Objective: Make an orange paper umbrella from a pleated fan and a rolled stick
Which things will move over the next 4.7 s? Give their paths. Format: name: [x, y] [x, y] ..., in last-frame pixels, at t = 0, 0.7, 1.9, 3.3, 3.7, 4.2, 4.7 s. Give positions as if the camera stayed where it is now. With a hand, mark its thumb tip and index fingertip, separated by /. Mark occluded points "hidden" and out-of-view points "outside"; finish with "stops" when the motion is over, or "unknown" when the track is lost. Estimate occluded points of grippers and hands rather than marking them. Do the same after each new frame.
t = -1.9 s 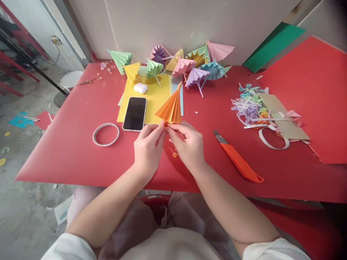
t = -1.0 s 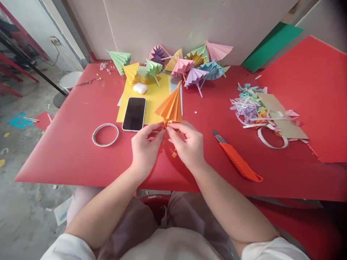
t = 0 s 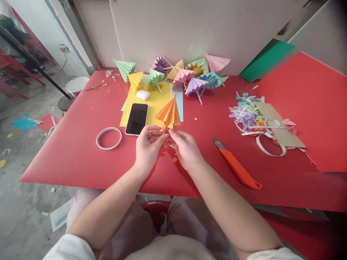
orange paper umbrella: [169, 114] [178, 113] [191, 112] [189, 110] [183, 107] [174, 107] [179, 106]
left hand: [168, 133]/[159, 131] [173, 136]/[165, 136] [180, 144]/[172, 143] [181, 148]/[173, 148] [179, 144]/[169, 143] [174, 142]/[162, 140] [175, 139]/[174, 140]
right hand: [169, 128]/[163, 131] [174, 125]/[169, 127] [185, 120]/[185, 123] [187, 119]/[187, 122] [185, 119]/[182, 122] [181, 121]/[178, 124] [181, 121]/[178, 124]

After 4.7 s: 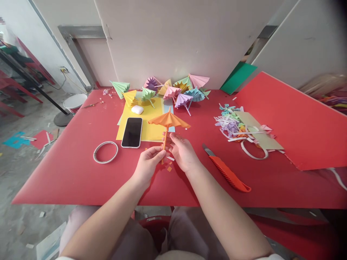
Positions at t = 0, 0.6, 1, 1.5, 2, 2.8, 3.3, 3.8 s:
orange paper umbrella: [169, 121] [174, 124] [170, 123] [165, 121] [170, 124] [157, 137] [140, 149] [146, 160]
left hand: [167, 150]/[167, 150] [170, 151]/[170, 153] [170, 152]/[169, 154] [167, 150]/[166, 155] [170, 153]/[168, 157] [131, 129]/[139, 137] [140, 134]/[142, 139] [148, 141]/[148, 149]
right hand: [171, 133]/[169, 136] [171, 134]/[171, 136] [166, 136]/[165, 141] [163, 137]/[160, 141] [168, 130]/[168, 133] [157, 146]/[156, 151] [148, 167]/[148, 174] [153, 185]/[151, 188]

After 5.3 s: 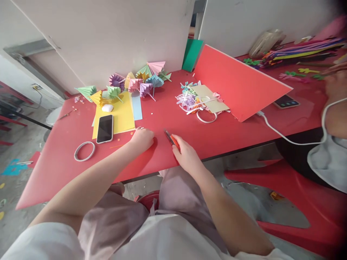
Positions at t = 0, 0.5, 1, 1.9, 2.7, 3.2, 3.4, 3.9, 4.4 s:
orange paper umbrella: hidden hidden hidden hidden hidden hidden [133, 142] [133, 143] [145, 136]
orange utility knife: [176, 144] [165, 149] [161, 151] [158, 151] [158, 152] [172, 150] [173, 146] [172, 143] [165, 146]
left hand: [150, 139]/[150, 141] [148, 139]/[149, 139] [148, 137]/[148, 140] [149, 137]/[148, 141] [149, 137]/[148, 141] [145, 130]/[146, 134] [143, 128]/[146, 131] [137, 126]/[135, 125] [127, 123]/[131, 121]
right hand: [175, 146]/[172, 135] [166, 151]/[162, 142] [162, 152]/[160, 142] [159, 156]/[157, 140] [159, 159]/[157, 143] [172, 150]/[169, 136] [172, 145]/[171, 131] [166, 140]/[165, 140] [155, 145]/[161, 146]

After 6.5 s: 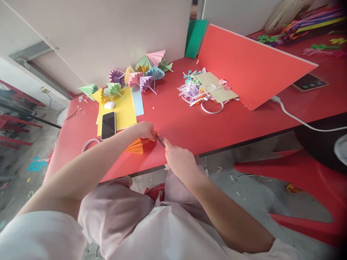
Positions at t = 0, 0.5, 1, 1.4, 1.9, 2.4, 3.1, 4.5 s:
orange paper umbrella: [136, 146] [137, 147] [137, 146] [138, 147] [138, 148] [138, 148] [129, 151] [126, 142]
orange utility knife: [165, 147] [163, 148] [162, 147] [161, 147] [161, 147] [162, 150] [189, 127] [196, 131]
left hand: [154, 140]/[150, 142] [151, 138]/[149, 141] [152, 138]/[149, 140] [155, 137]/[151, 137] [154, 137]/[151, 136] [156, 136]/[151, 137] [148, 139]/[150, 141] [135, 138]/[136, 141]
right hand: [170, 151]/[167, 140] [168, 154]/[164, 140] [165, 151]/[164, 139] [166, 153]/[163, 140] [167, 154]/[163, 141] [169, 157]/[165, 144] [185, 129]/[188, 120] [156, 131]/[154, 132]

